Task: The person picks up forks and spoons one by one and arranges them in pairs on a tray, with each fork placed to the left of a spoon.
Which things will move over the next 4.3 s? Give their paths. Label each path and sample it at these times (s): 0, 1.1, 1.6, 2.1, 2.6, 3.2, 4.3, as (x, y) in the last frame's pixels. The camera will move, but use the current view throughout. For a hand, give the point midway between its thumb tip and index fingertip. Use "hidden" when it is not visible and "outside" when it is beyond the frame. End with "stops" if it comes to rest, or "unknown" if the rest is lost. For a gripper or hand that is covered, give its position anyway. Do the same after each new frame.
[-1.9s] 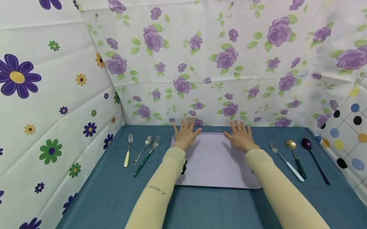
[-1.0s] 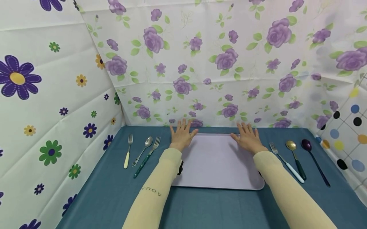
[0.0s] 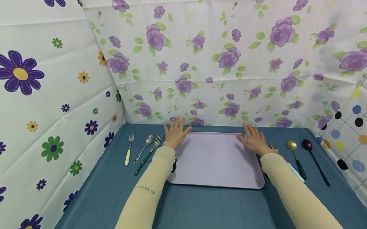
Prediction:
left hand: (186, 122) (179, 124) (175, 124) (170, 126) (166, 127) (162, 130) (154, 144)
right hand: (237, 129) (242, 133) (244, 136) (245, 140) stops

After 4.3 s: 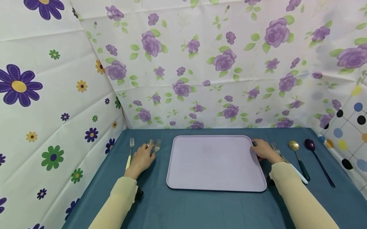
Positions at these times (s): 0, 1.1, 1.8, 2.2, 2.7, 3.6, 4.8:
left hand: (154, 148) (153, 154) (151, 155) (150, 155) (151, 155) (151, 155) (156, 152)

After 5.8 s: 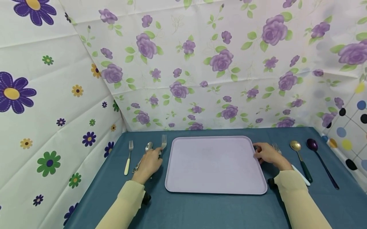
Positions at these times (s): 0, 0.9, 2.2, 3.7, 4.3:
green-handled fork: (159, 156) (166, 156) (176, 160) (180, 164) (180, 164)
left hand: (160, 152) (167, 152) (177, 155) (180, 158) (180, 161)

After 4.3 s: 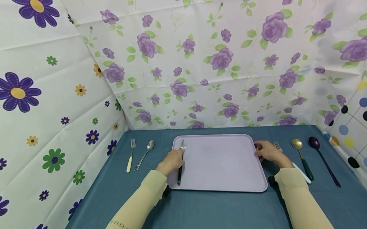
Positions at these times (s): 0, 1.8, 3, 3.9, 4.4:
left hand: (181, 159) (168, 149) (148, 147) (146, 151) (147, 152)

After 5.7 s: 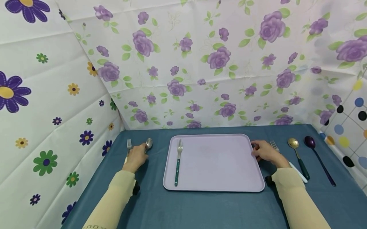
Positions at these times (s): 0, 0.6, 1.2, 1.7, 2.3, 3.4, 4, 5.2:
ornate silver spoon: (144, 153) (152, 152) (159, 152) (165, 153) (173, 157) (182, 162) (185, 164) (185, 166)
left hand: (147, 151) (154, 149) (161, 149) (167, 150) (175, 153) (182, 159) (183, 164) (184, 164)

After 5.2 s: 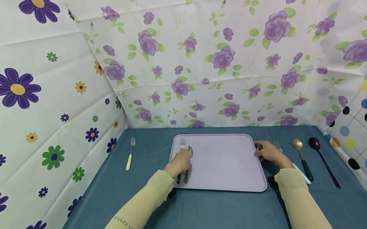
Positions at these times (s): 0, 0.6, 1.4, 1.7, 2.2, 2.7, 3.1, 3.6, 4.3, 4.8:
left hand: (187, 162) (187, 161) (187, 158) (186, 157) (187, 154) (187, 150) (182, 146) (173, 142) (164, 142) (156, 141)

